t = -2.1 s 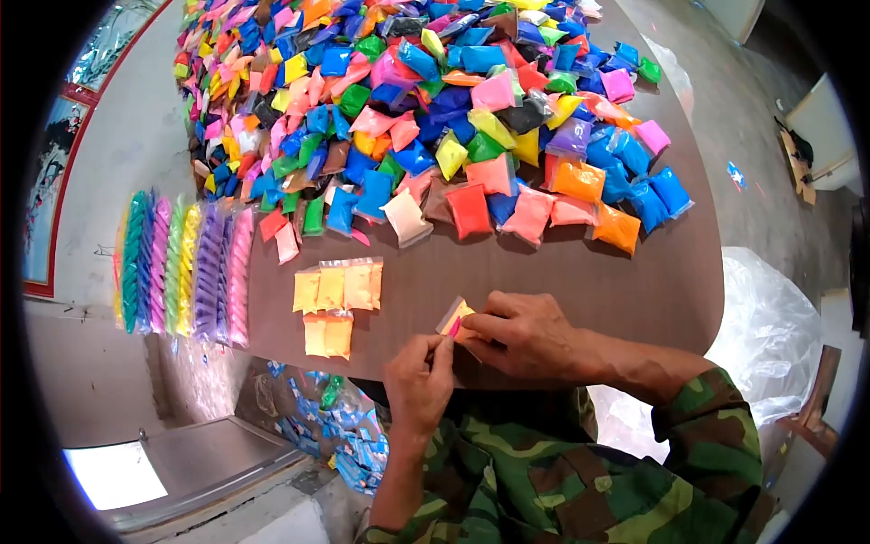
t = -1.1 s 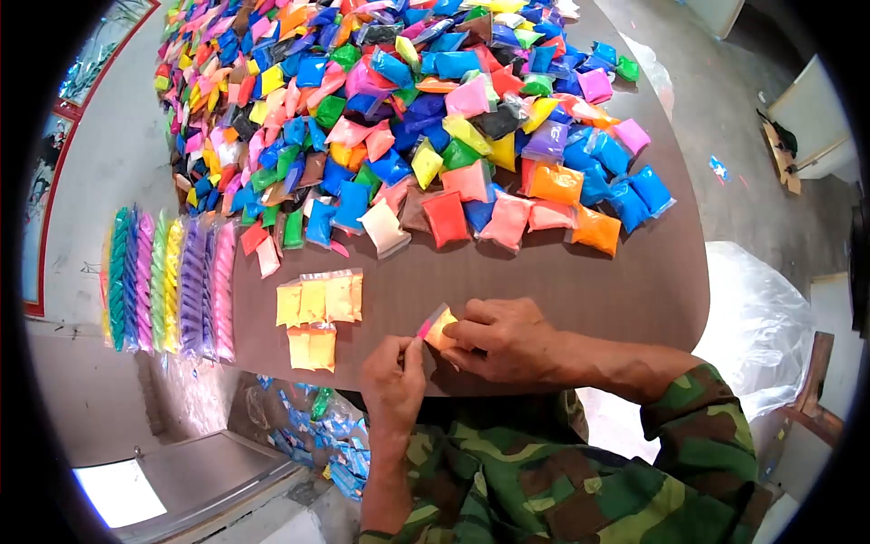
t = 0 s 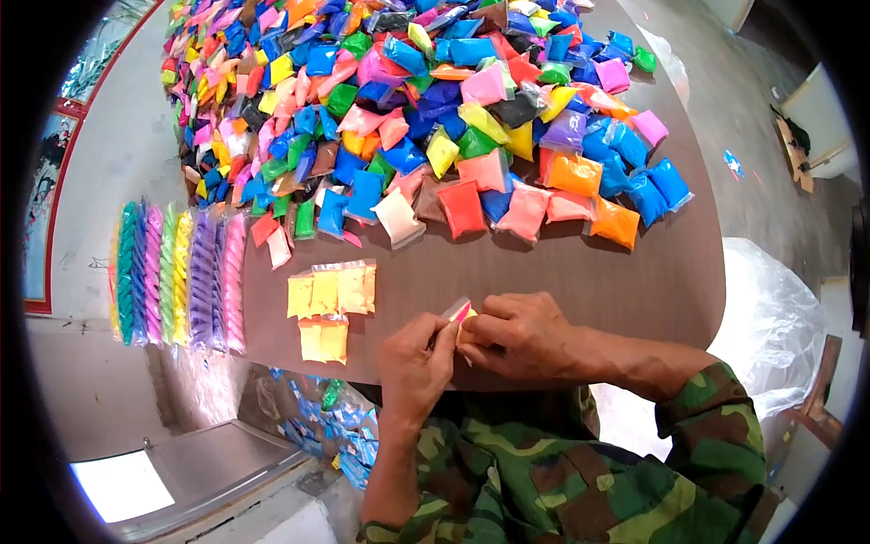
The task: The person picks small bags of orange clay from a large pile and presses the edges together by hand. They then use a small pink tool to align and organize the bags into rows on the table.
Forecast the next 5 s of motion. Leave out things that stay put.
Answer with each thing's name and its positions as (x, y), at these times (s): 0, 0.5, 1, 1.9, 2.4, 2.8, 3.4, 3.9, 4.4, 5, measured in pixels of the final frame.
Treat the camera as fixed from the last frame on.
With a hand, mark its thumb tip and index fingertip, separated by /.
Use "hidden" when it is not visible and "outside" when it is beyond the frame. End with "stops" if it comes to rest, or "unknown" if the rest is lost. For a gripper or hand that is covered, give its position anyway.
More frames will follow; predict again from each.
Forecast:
small pink plastic tool: (461, 314) (433, 325) (429, 327) (438, 347) (449, 357) (457, 358) (438, 342) (425, 335) (443, 354) (430, 347)
small bag of orange clay: (465, 320) (455, 330) (458, 345) (461, 344) (455, 351) (456, 346) (456, 351) (453, 349) (450, 341) (450, 342)
left hand: (448, 323)/(442, 326) (428, 336)/(423, 342) (426, 338)/(421, 345) (434, 359)/(429, 364) (444, 363)/(437, 370) (449, 369)/(443, 375) (434, 354)/(428, 361) (421, 348)/(417, 354) (439, 365)/(433, 372) (427, 360)/(423, 366)

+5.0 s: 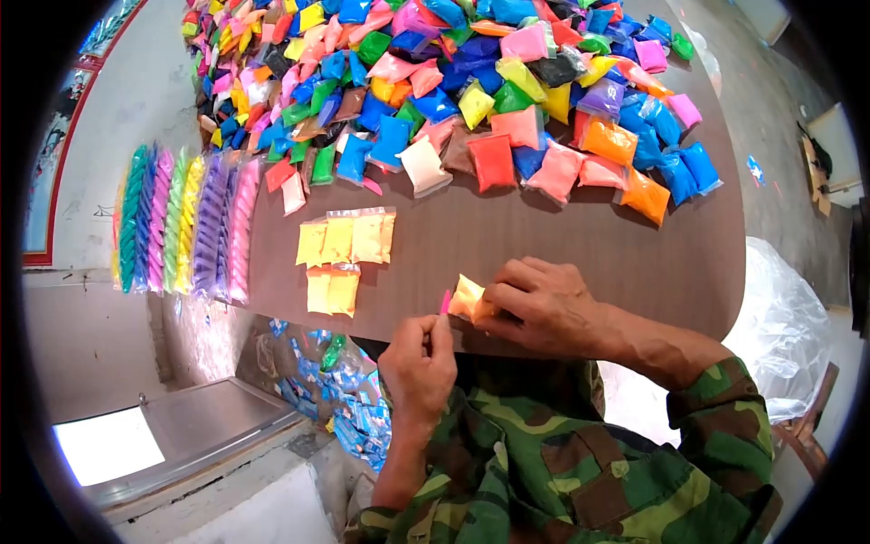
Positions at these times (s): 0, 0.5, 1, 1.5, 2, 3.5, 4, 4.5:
small pink plastic tool: (446, 303) (467, 307) (465, 304) (445, 298) hidden (257, 265) stops
small bag of orange clay: (469, 299) (467, 300) (468, 298) (467, 295) (465, 302) (457, 303) (463, 297) (450, 297)
left hand: (442, 318)/(437, 323) (461, 317)/(456, 323) (456, 315)/(450, 320) (440, 312)/(437, 317) (443, 317)/(437, 321) (261, 272)/(263, 275) stops
right hand: (489, 320)/(500, 303) (491, 326)/(497, 304) (489, 322)/(495, 302) (489, 319)/(498, 301) (483, 319)/(489, 303) (468, 354)/(458, 297) (475, 361)/(462, 303) (461, 357)/(454, 303)

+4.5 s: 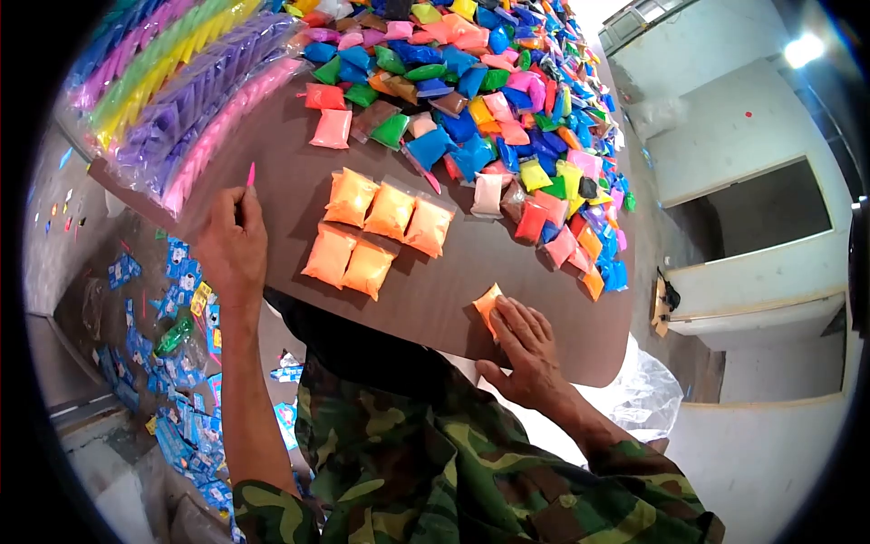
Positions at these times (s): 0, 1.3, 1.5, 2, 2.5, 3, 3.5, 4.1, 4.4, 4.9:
small pink plastic tool: (250, 177) (249, 177) (250, 176) (251, 176) (269, 197) (265, 219) stops
small bag of orange clay: (488, 307) (491, 315) (491, 308) (493, 311) (512, 335) (486, 365) (489, 358) (499, 355) (501, 350) (506, 317)
left hand: (249, 191)/(241, 195) (250, 191)/(242, 196) (250, 191)/(243, 196) (251, 191)/(243, 195) (270, 213)/(258, 202) (496, 366)/(485, 339) (497, 364)/(477, 354) (500, 363)/(484, 356) (503, 362)/(483, 353) (506, 325)/(490, 320)
right hand: (480, 363)/(495, 313) (476, 369)/(495, 318) (481, 360)/(498, 310) (488, 350)/(501, 306) (535, 330)/(520, 324) (505, 359)/(492, 352) (506, 363)/(490, 349) (521, 358)/(502, 352) (526, 356)/(504, 349) (534, 323)/(505, 320)

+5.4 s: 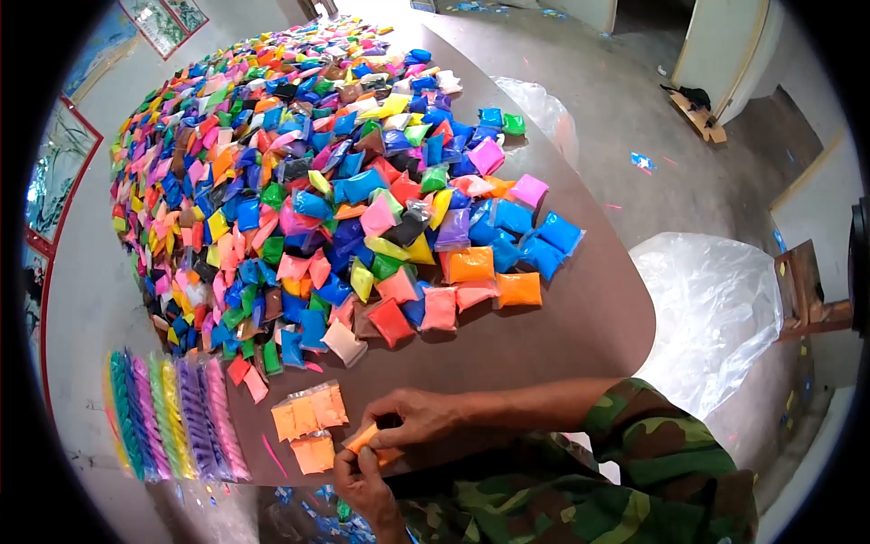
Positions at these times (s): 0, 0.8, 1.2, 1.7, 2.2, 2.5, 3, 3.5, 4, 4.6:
left hand: (363, 449)/(361, 447) (381, 449)/(379, 450) (384, 452)/(376, 447) (386, 448)/(379, 442) (384, 450)/(378, 442) (382, 449)/(375, 443) stops

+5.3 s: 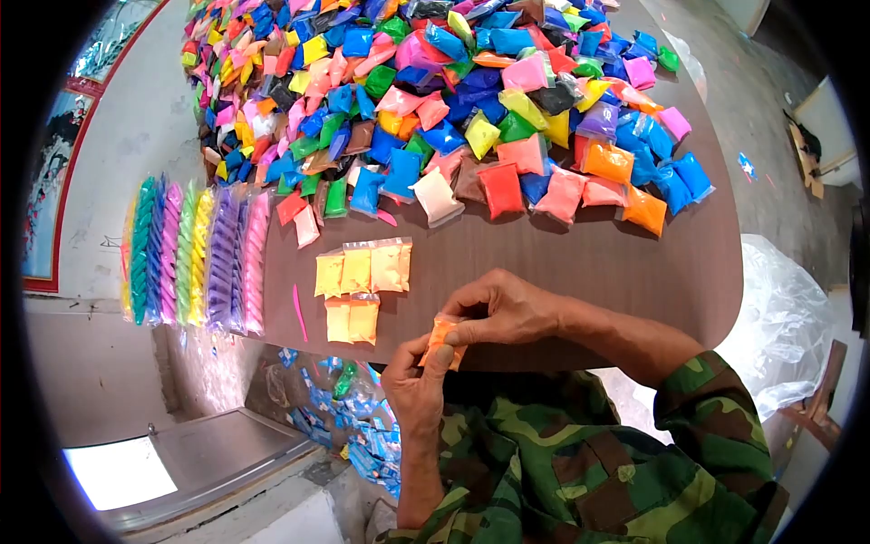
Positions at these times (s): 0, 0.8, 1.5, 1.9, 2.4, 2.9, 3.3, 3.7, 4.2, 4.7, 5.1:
small bag of orange clay: (444, 344) (454, 354) (455, 347) (317, 348) (335, 319) stops
left hand: (446, 347)/(439, 336) (441, 359)/(444, 347) (450, 357)/(449, 335) (323, 351)/(310, 342) (338, 336)/(322, 322) (339, 332)/(324, 323) (336, 337)/(318, 326) (305, 327)/(292, 321) (283, 243)/(275, 239) (363, 103)/(357, 92) (341, 77)/(334, 58)
right hand: (449, 338)/(442, 329) (444, 328)/(454, 337) (445, 314)/(448, 320) (449, 299)/(452, 296) (448, 305)/(451, 299) (449, 310)/(448, 301) (449, 311)/(448, 302) (443, 306)/(445, 298) (397, 238)/(405, 244) (389, 219)/(397, 229) (391, 220)/(397, 234)

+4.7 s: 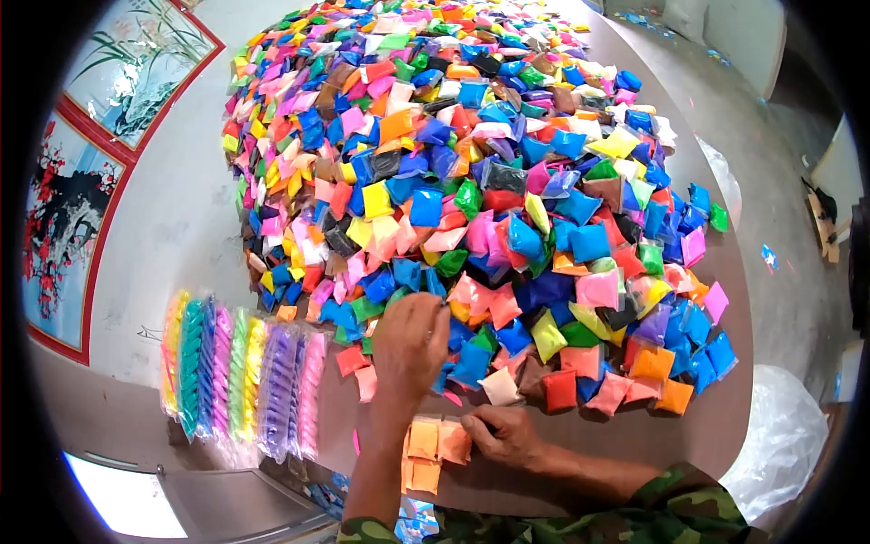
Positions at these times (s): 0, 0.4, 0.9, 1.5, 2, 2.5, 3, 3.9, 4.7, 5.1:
small bag of orange clay: (382, 234) (380, 215) (389, 265) (455, 438) (467, 494) (488, 519) (481, 514) (479, 521) (476, 523) (472, 519)
left hand: (443, 312)/(437, 301) (409, 249)/(401, 222) (380, 270)/(387, 287) (444, 455)/(443, 442) (458, 504)/(457, 496) (480, 524)/(479, 518) (467, 523)/(471, 520) (474, 533)/(474, 523) (466, 526)/(467, 519) (463, 528)/(467, 521)
right hand: (464, 421)/(469, 424) (465, 419)/(467, 426) (461, 420)/(469, 424) (462, 451)/(455, 436) (465, 510)/(462, 496) (488, 532)/(487, 515) (480, 526)/(482, 513) (478, 522)/(477, 514) (469, 524)/(470, 514) (474, 517)/(473, 507)

